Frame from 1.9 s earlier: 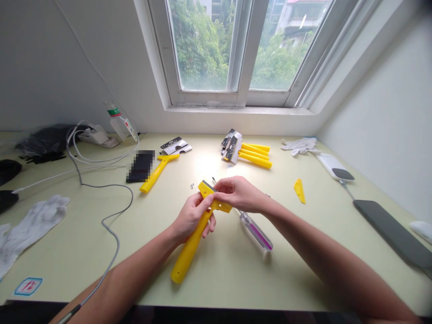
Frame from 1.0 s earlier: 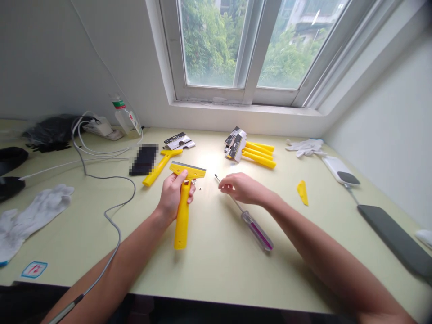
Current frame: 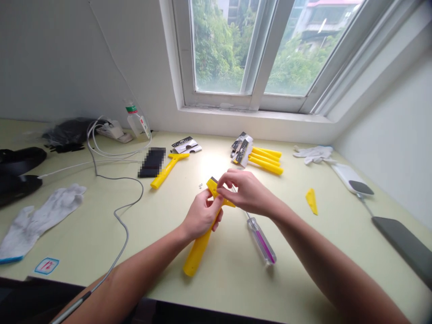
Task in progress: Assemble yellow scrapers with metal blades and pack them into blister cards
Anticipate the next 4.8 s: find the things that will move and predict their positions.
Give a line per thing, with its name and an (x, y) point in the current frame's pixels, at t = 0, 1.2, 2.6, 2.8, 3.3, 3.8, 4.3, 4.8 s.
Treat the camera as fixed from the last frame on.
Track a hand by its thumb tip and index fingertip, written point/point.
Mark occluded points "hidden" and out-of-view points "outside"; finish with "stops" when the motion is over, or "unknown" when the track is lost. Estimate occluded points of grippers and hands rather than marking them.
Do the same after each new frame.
yellow scraper with metal blade: (205, 229) (214, 207) (214, 210) stops
left hand: (225, 192)/(224, 196) (221, 208)/(229, 203) stops
right hand: (221, 188)/(222, 191) (224, 188)/(224, 179) (225, 187)/(221, 181) (227, 188)/(225, 190) (226, 190)/(227, 183) (226, 189)/(223, 188) (227, 188)/(226, 183) (230, 191)/(226, 178)

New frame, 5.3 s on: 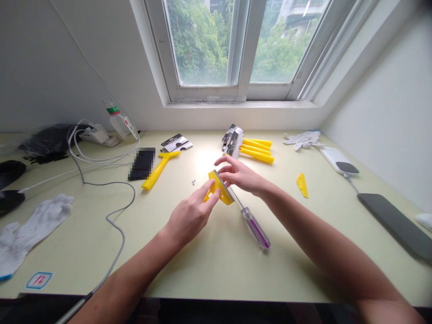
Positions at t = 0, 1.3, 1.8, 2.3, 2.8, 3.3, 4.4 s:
yellow scraper with metal blade: (205, 203) (196, 215) (198, 221) (194, 218) (193, 218) (186, 206) (174, 194)
screwdriver with clear purple handle: (246, 214) (246, 214) (246, 214) (246, 214) (246, 214) (246, 214) (237, 165)
left hand: (207, 202)/(219, 191) (215, 194)/(212, 186) (218, 197)/(216, 191) (215, 198)/(214, 186) (214, 195)/(211, 187) (199, 184)/(195, 177) (186, 175)/(178, 169)
right hand: (219, 178)/(215, 167) (248, 187)/(245, 183) (226, 189)/(225, 188) (219, 188)/(227, 177) (217, 184)/(221, 175) (241, 211)/(233, 191) (248, 158)/(252, 158)

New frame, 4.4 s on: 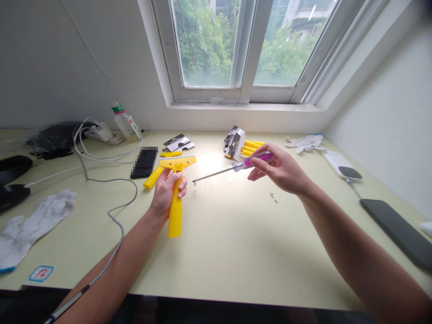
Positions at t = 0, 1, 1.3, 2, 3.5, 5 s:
yellow scraper with metal blade: (176, 193) (183, 195) (184, 195) (187, 200) (186, 201) (205, 215)
screwdriver with clear purple handle: (239, 167) (245, 166) (247, 166) (263, 156) (260, 158) hidden
small metal screw: (194, 182) (202, 186) (204, 185) (206, 174) (205, 175) (217, 183)
small metal nut: (194, 184) (200, 203) (169, 279) hidden hidden hidden
left hand: (188, 174)/(180, 169) (192, 177)/(188, 172) (192, 177)/(188, 173) (199, 183)/(198, 175) (200, 184)/(199, 176) (213, 191)/(210, 183)
right hand: (250, 160)/(254, 161) (254, 153)/(259, 157) (256, 151)/(260, 155) (280, 140)/(288, 144) (276, 145)/(283, 148) unknown

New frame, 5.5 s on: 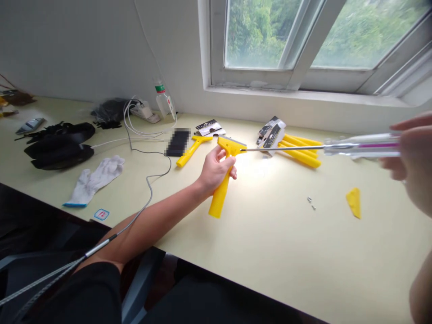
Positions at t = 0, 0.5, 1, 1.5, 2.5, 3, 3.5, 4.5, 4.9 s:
yellow scraper with metal blade: (223, 176) (228, 196) (224, 190) (224, 190) (223, 189) (224, 189) (214, 174) (245, 242) (236, 231)
screwdriver with clear purple handle: hidden hidden (315, 163) (309, 159) (310, 156) (311, 156) (321, 167) (281, 218) (281, 218)
small metal screw: (242, 150) (246, 167) (240, 161) (238, 160) (240, 161) (240, 161) hidden hidden hidden
left hand: (239, 158)/(235, 150) (241, 173)/(236, 167) (237, 169)/(230, 165) (237, 168)/(229, 163) (238, 169)/(231, 163) (237, 169)/(231, 163) (220, 156)/(211, 152) (283, 234)/(274, 210) (264, 203)/(258, 196)

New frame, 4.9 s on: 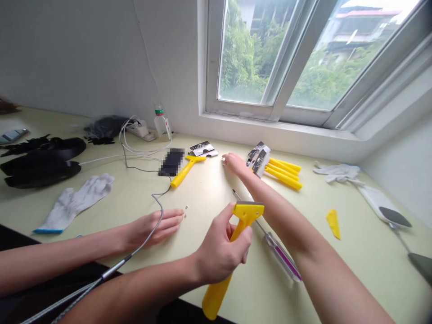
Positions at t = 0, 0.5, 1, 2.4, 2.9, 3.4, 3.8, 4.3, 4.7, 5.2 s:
yellow scraper with metal blade: (229, 257) (211, 200) (227, 204) (228, 198) (220, 213) (225, 218) (229, 221) stops
small metal screw: hidden hidden hidden hidden (298, 222) (296, 221) (277, 212) (248, 198) stops
left hand: (255, 227)/(249, 219) (220, 175)/(223, 169) (244, 195)/(229, 175) (233, 200)/(240, 194) (237, 192)/(236, 188) (240, 195)/(238, 190) (241, 199)/(241, 192) (240, 198)/(240, 193) (240, 199)/(240, 194) (240, 201)/(241, 197)
right hand: (221, 162)/(222, 159) (222, 160)/(224, 159) (257, 185)/(256, 185) (255, 186)/(249, 182) (300, 218)/(298, 221) (301, 222)/(298, 224) (284, 207)/(276, 204) (249, 200)/(248, 201) (248, 200)/(248, 200) (249, 198)/(250, 194)

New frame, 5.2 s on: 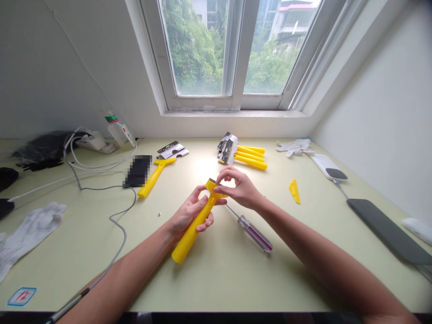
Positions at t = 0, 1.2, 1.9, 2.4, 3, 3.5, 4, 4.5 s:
yellow scraper with metal blade: (198, 220) (196, 214) (186, 201) (190, 201) (195, 211) (196, 213) (188, 204) (187, 206)
screwdriver with clear purple handle: (244, 222) (244, 222) (251, 179) (284, 145) (258, 160) (251, 177) (245, 167) (244, 176)
small metal screw: (214, 189) (204, 183) (190, 176) (197, 175) (204, 183) (205, 185) (192, 177) (193, 176)
left hand: (207, 194)/(210, 190) (209, 193)/(205, 181) (199, 184)/(195, 174) (202, 189)/(201, 176) (208, 195)/(208, 182) (209, 196)/(209, 184) (199, 187)/(196, 177) (198, 187)/(197, 176)
right hand: (214, 189)/(216, 185) (224, 193)/(219, 177) (263, 184)/(271, 166) (307, 119)/(320, 114) (285, 142)/(288, 128) (261, 167)/(285, 134) (259, 159)/(250, 143) (272, 186)/(264, 177)

